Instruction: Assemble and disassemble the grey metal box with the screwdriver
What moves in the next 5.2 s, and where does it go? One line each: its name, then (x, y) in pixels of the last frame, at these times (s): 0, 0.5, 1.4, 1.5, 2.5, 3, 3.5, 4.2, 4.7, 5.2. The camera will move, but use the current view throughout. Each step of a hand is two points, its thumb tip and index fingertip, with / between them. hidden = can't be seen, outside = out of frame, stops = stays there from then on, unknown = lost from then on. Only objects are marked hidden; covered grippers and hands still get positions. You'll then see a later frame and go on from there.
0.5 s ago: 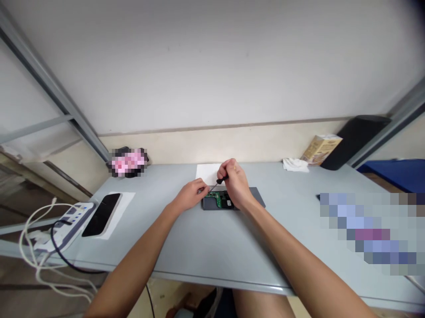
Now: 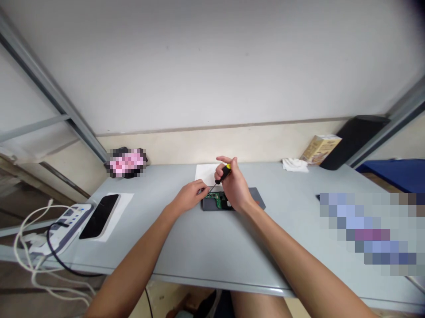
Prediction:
black and yellow screwdriver: (222, 176) (221, 177) (217, 178) (218, 177) (222, 176) (250, 171) (251, 186) (237, 188) (228, 190) (254, 163)
grey metal box cover: (254, 197) (254, 197) (254, 197) (254, 197) (254, 197) (254, 197) (245, 197) (234, 201) (225, 200) (224, 202)
left hand: (210, 189)/(207, 197) (209, 189)/(207, 197) (209, 189)/(206, 198) (209, 189)/(206, 197) (209, 189)/(206, 197) (210, 191)/(213, 193) (210, 215)/(215, 189) (212, 216)/(215, 188) (217, 220)/(207, 203) (214, 216)/(213, 197)
right hand: (232, 156)/(220, 163) (221, 162)/(220, 160) (220, 162)/(212, 164) (217, 165)/(214, 168) (217, 165)/(216, 166) (238, 174)/(234, 172) (248, 207)/(237, 186) (237, 213)/(225, 192) (225, 213)/(216, 193) (242, 159)/(241, 160)

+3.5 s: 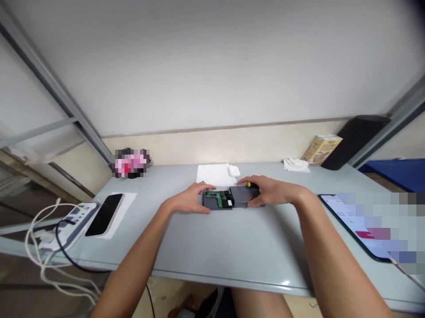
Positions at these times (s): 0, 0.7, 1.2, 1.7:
black and yellow screwdriver: (252, 185) (238, 188) (229, 190) (254, 163)
grey metal box cover: (246, 196) (234, 200) (225, 198) (225, 201)
left hand: (211, 214)/(217, 189) (214, 215)/(216, 187) (219, 219)/(208, 202) (216, 215)/(214, 196)
right hand: (249, 206)/(238, 186) (238, 212)/(226, 192) (226, 212)/(218, 193) (243, 159)/(242, 161)

